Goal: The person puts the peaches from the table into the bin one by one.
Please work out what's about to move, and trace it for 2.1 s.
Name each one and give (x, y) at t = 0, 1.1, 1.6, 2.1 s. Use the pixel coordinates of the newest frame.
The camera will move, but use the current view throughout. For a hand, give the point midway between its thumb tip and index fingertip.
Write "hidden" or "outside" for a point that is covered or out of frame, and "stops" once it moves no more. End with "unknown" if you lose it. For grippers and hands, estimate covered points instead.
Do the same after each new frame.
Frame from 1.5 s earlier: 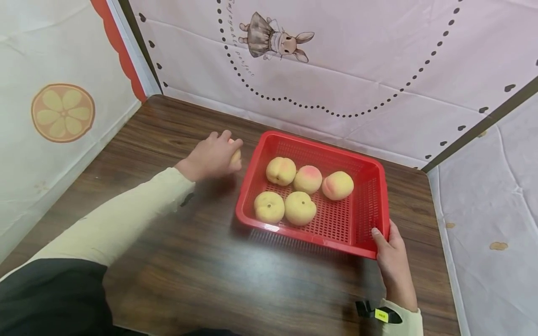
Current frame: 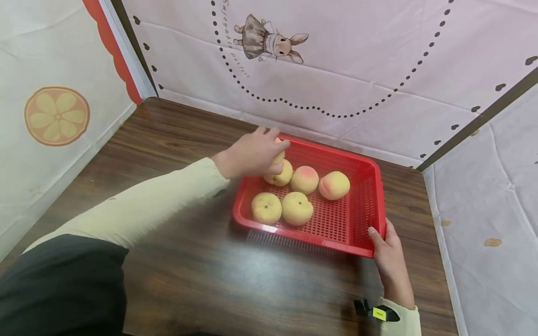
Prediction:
yellow peach: (273, 154) (330, 189) (339, 202) hidden
left hand: (269, 157) (322, 195) (336, 209) unknown

